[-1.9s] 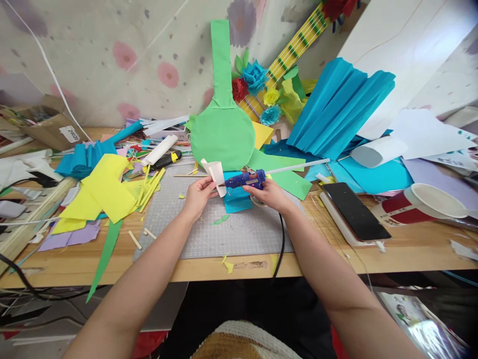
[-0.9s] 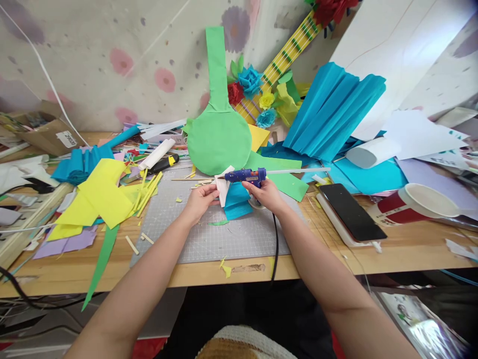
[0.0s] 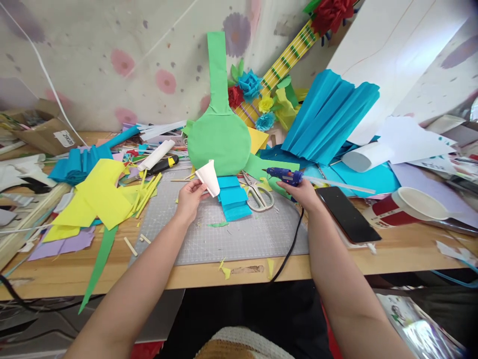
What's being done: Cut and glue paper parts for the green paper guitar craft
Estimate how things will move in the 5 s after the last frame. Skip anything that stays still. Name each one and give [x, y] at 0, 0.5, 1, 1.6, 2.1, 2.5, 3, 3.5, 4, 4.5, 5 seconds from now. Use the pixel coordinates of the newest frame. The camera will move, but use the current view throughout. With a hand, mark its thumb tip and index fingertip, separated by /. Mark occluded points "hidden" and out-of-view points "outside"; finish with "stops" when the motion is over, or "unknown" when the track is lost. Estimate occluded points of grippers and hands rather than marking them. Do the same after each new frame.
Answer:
white rolled paper piece: [208, 178] [208, 178] [201, 181] [206, 185] [208, 184] [208, 184] [206, 182] [198, 178] [202, 180] [198, 179] [197, 179]
white-handled scissors: [256, 193] [256, 193] [256, 193] [256, 193] [256, 193] [256, 193] [256, 193] [256, 193] [254, 195] [255, 195] [243, 200]
left hand: [209, 183]/[205, 181] [209, 184]/[204, 182] [205, 181]/[201, 179] [204, 183]/[204, 183] [201, 178]/[202, 181] [197, 177]/[200, 180] [210, 184]/[209, 186] [201, 180]/[200, 177] [205, 181]/[202, 179] [200, 179]/[194, 179] [197, 180]/[191, 180]
right hand: [277, 182]/[281, 182] [275, 190]/[285, 188] [219, 192]/[228, 185] [213, 188]/[224, 181] [215, 187]/[225, 181] [217, 187]/[227, 180] [216, 186]/[226, 179] [246, 192]/[253, 190] [250, 196]/[259, 192] [257, 196]/[262, 194] [246, 209]/[254, 203]

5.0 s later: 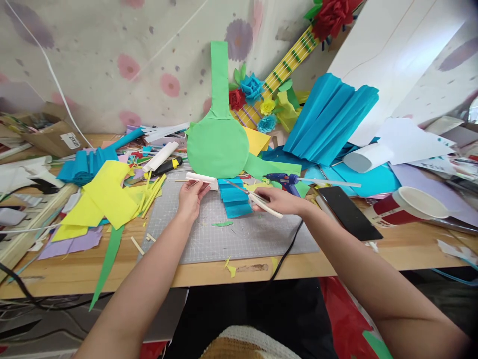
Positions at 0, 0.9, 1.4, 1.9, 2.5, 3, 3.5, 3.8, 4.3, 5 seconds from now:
white-handled scissors: [253, 197] [235, 191] [236, 190] [236, 191] [236, 191] [231, 190] [230, 189] [228, 187] [227, 188] [242, 197]
left hand: [202, 181]/[196, 180] [208, 182]/[200, 181] [208, 184]/[198, 183] [209, 185]/[198, 184] [212, 186]/[201, 184] [214, 186]/[202, 185] [213, 186]/[200, 185] [214, 186]/[201, 186] [216, 187]/[204, 186] [207, 181]/[205, 180]
right hand: [251, 208]/[258, 203] [234, 201]/[242, 204] [235, 200]/[244, 203] [237, 201]/[248, 200] [232, 199]/[241, 202] [227, 197]/[237, 200] [228, 198]/[241, 198] [224, 197]/[237, 198] [226, 197]/[236, 196] [248, 199]/[247, 192]

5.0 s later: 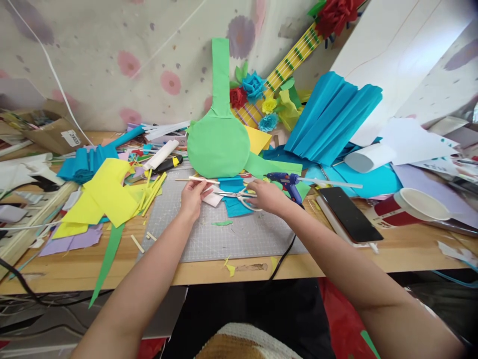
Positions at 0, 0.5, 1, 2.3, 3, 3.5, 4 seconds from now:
blue hot glue gun: [286, 179] [286, 180] [254, 174] [244, 185] [244, 187] [244, 187] hidden
white rolled paper piece: [204, 179] [207, 181] [205, 180] [214, 184] stops
left hand: [207, 180]/[204, 180] [212, 182]/[210, 182] [211, 181]/[210, 176] [218, 185]/[216, 179] stops
right hand: [248, 199]/[247, 192] [282, 189]/[292, 189] [253, 183]/[254, 192] [241, 193]/[245, 197] stops

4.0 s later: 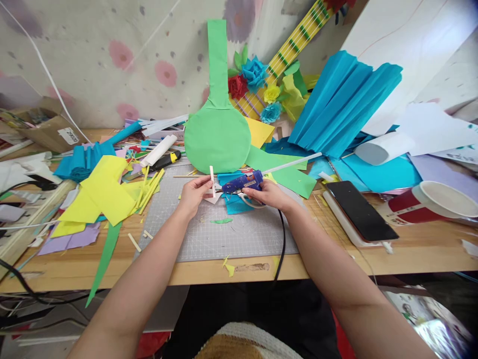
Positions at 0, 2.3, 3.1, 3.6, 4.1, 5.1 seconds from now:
blue hot glue gun: hidden hidden [253, 172] [255, 170] [280, 168] [276, 172]
white rolled paper piece: [212, 181] [218, 185] [220, 188] [221, 189] [207, 176] [213, 179]
left hand: [215, 182]/[215, 176] [221, 186]/[222, 180] [222, 188]/[223, 182] [224, 190]/[225, 185] [209, 178]/[209, 173] [216, 180]/[213, 178]

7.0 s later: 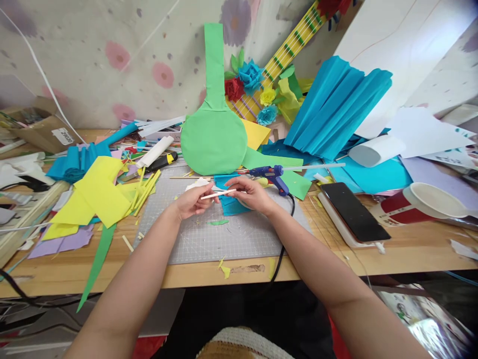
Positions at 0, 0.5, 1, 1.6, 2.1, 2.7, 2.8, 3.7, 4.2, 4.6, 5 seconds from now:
white rolled paper piece: [218, 193] [228, 185] [230, 185] [230, 186] [229, 188] [230, 187] [234, 184] [230, 189] stops
left hand: [217, 185]/[217, 201] [225, 191]/[223, 201] [213, 191]/[215, 192] [224, 193]/[223, 198] [207, 181]/[210, 184] [223, 191]/[220, 197] [224, 192]/[221, 198] unknown
right hand: [228, 193]/[226, 186] [223, 187]/[233, 170] [238, 173]/[244, 170] [234, 175]/[241, 171] [238, 174]/[246, 172] [230, 181]/[241, 173] [225, 186]/[238, 173] [241, 177]/[247, 171] [239, 179]/[244, 173] stops

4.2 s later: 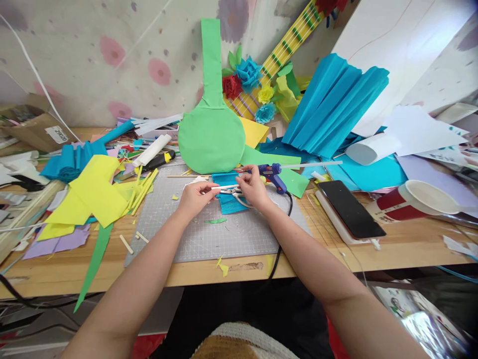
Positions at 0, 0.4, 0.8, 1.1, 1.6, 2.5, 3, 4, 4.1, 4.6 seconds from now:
white rolled paper piece: [226, 186] [226, 186] [226, 187] [225, 189] [225, 190] [212, 182] [198, 175] [207, 181] stops
white-handled scissors: [240, 194] [240, 194] [240, 194] [240, 194] [240, 194] [239, 194] [236, 191] [224, 186] stops
left hand: [219, 189]/[218, 190] [216, 188]/[217, 182] [220, 191]/[220, 186] [216, 188]/[216, 186] [220, 190]/[220, 189] [206, 178]/[210, 180] [194, 175]/[198, 174] [205, 182]/[208, 177] stops
right hand: [236, 177]/[242, 172] [235, 179]/[239, 173] [236, 178]/[241, 173] [233, 180]/[236, 174] [231, 181]/[233, 174] [238, 185]/[245, 186] [244, 197]/[242, 191] [221, 196]/[227, 190] [220, 196]/[228, 190] [221, 197]/[231, 192]

